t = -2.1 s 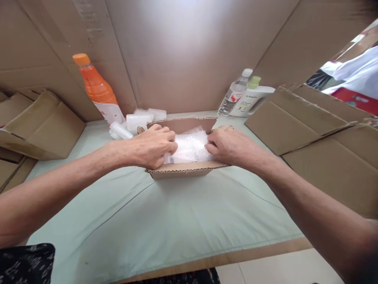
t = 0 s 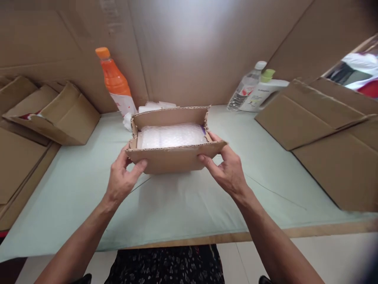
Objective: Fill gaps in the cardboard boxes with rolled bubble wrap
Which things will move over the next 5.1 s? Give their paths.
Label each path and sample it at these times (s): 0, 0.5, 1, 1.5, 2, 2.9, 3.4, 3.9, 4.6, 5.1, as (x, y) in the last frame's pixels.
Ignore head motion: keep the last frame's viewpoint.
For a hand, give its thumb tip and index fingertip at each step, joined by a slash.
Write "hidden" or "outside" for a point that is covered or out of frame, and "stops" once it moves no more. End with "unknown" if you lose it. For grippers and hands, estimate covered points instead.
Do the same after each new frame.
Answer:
open cardboard box with purple-edged item: (173, 144) (194, 158) (133, 160) outside (27, 167) stops
wide bubble wrap sheet: (171, 136) (189, 158) (133, 162) outside hidden hidden hidden hidden hidden hidden
open cardboard box with white package: (340, 166) (340, 166) (340, 166) (340, 166) (340, 166) (310, 180) (295, 186) (193, 156) (193, 144) (199, 144)
bubble wrap strip: (128, 121) (128, 121) (128, 121) (128, 121) (128, 121) (128, 121) (128, 121) (128, 121) (128, 121) (135, 122)
left hand: (145, 164)/(136, 145) (159, 183)/(143, 143) (113, 196)/(84, 166) (45, 195)/(5, 198) (103, 200)/(87, 189) (179, 210)/(185, 196) (174, 208)/(177, 189) (147, 189)/(141, 170) (155, 171)/(157, 155) (140, 123)/(137, 128)
right hand: (201, 157)/(206, 135) (214, 178)/(219, 169) (164, 170)/(169, 157) (145, 176)/(143, 168) (144, 184)/(139, 179) unknown

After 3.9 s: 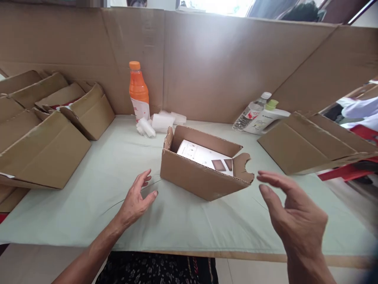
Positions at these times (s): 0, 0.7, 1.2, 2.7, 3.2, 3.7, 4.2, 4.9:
open cardboard box with white package: (204, 164) (203, 153) (207, 154) (200, 149) stops
bubble wrap strip: (146, 127) (146, 127) (149, 125) (163, 191) (167, 201) (165, 202) (171, 207) (175, 209)
left hand: (155, 189)/(151, 170) (163, 173)/(167, 158) (153, 127)/(149, 131) (150, 185)/(148, 170) (146, 191)/(150, 189) (144, 193)/(148, 191) (144, 193)/(144, 194) (144, 191)/(142, 193)
right hand: (258, 186)/(258, 178) (211, 176)/(215, 174) (211, 179)/(216, 180) (190, 199)/(186, 189) (178, 211)/(181, 211) (172, 224)/(171, 215) (194, 225)/(192, 221) (208, 225)/(198, 222)

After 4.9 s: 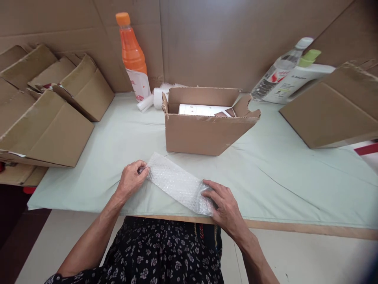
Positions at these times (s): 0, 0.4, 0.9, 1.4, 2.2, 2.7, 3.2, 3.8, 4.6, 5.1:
bubble wrap strip: (179, 184) (170, 181) (160, 176) (162, 172) (161, 173) (157, 171) (156, 169) (154, 169) (152, 170) (152, 162)
left hand: (147, 168)/(146, 170) (143, 158)/(143, 157) (153, 143)/(154, 143) (152, 142)/(153, 143) (152, 140)/(153, 142) (154, 139)/(155, 141) (153, 139)/(154, 141) (153, 140)/(153, 141) (149, 135)/(149, 128) (144, 185)/(148, 173)
right hand: (213, 198)/(203, 196) (199, 200)/(193, 201) (175, 198)/(171, 200) (178, 194)/(173, 195) (171, 196)/(166, 185) (159, 183)/(161, 182) (159, 181)/(158, 180) (156, 180)/(153, 174) (168, 176)/(163, 168) (159, 187)/(154, 186)

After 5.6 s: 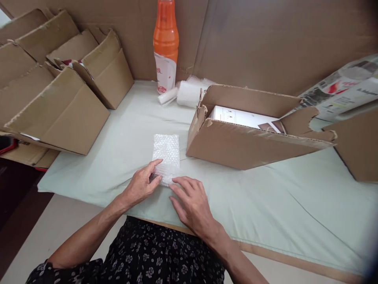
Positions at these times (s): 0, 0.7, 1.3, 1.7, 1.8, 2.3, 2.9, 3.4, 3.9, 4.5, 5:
open cardboard box with white package: (248, 130) (248, 130) (248, 130) (248, 130) (248, 130) (248, 130) (248, 130) (248, 130) (244, 133) (239, 136) (240, 134)
bubble wrap strip: (166, 160) (166, 168) (167, 176) (166, 174) (164, 184) (169, 179) (178, 192) (279, 104) (218, 102) (205, 106) (208, 116)
left hand: (159, 175)/(163, 161) (155, 186)/(159, 184) (158, 190)/(162, 182) (159, 187)/(163, 174) (158, 191)/(162, 178) (152, 186)/(150, 171) (173, 191)/(172, 169) (195, 138)/(190, 106) (199, 147)/(198, 116) (197, 147)/(201, 118) (193, 148)/(198, 124)
right hand: (175, 192)/(169, 184) (173, 188)/(166, 181) (174, 192)/(169, 186) (176, 189)/(171, 184) (176, 192)/(170, 187) (176, 186)/(173, 179) (188, 197)/(184, 189) (301, 103)/(294, 102) (231, 90)/(237, 96) (210, 107)/(206, 108) (261, 97)/(249, 102)

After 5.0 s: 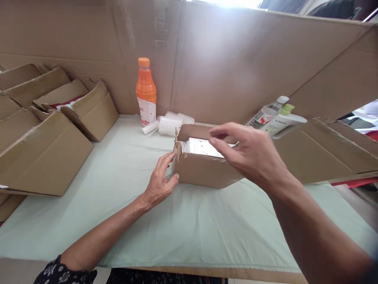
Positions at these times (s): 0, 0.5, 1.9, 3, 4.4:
open cardboard box with white package: (210, 159) (217, 158) (216, 189) (216, 189) (105, 129)
bubble wrap strip: (184, 147) (184, 147) (173, 174) (167, 180) hidden
left hand: (175, 175)/(177, 153) (180, 171)/(178, 153) (168, 199)/(166, 190) (164, 209)/(159, 187) (129, 168)/(113, 149)
right hand: (214, 138)/(208, 139) (272, 178)/(283, 163) (235, 218)/(243, 204) (230, 218)/(242, 203) (135, 162)/(129, 150)

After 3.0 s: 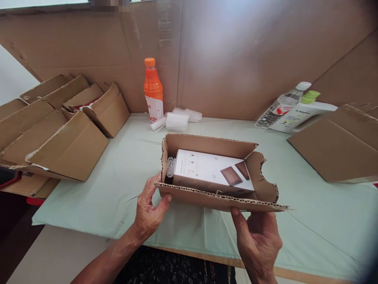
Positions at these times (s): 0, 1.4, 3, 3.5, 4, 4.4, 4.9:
open cardboard box with white package: (216, 175) (124, 127) (123, 111) stops
open cardboard box with red snack bags: (337, 146) hidden hidden (254, 153) stops
bubble wrap strip: (158, 123) (158, 123) (158, 123) (158, 123) (157, 123) (162, 152) (169, 163)
left hand: (168, 194)/(164, 174) (139, 159)/(125, 142) (143, 151)/(146, 147) (144, 151)/(147, 146) (144, 149)/(147, 144) (137, 145)/(139, 139) (161, 162)/(162, 153)
right hand: (232, 206)/(247, 193) (145, 155)/(139, 145) unknown

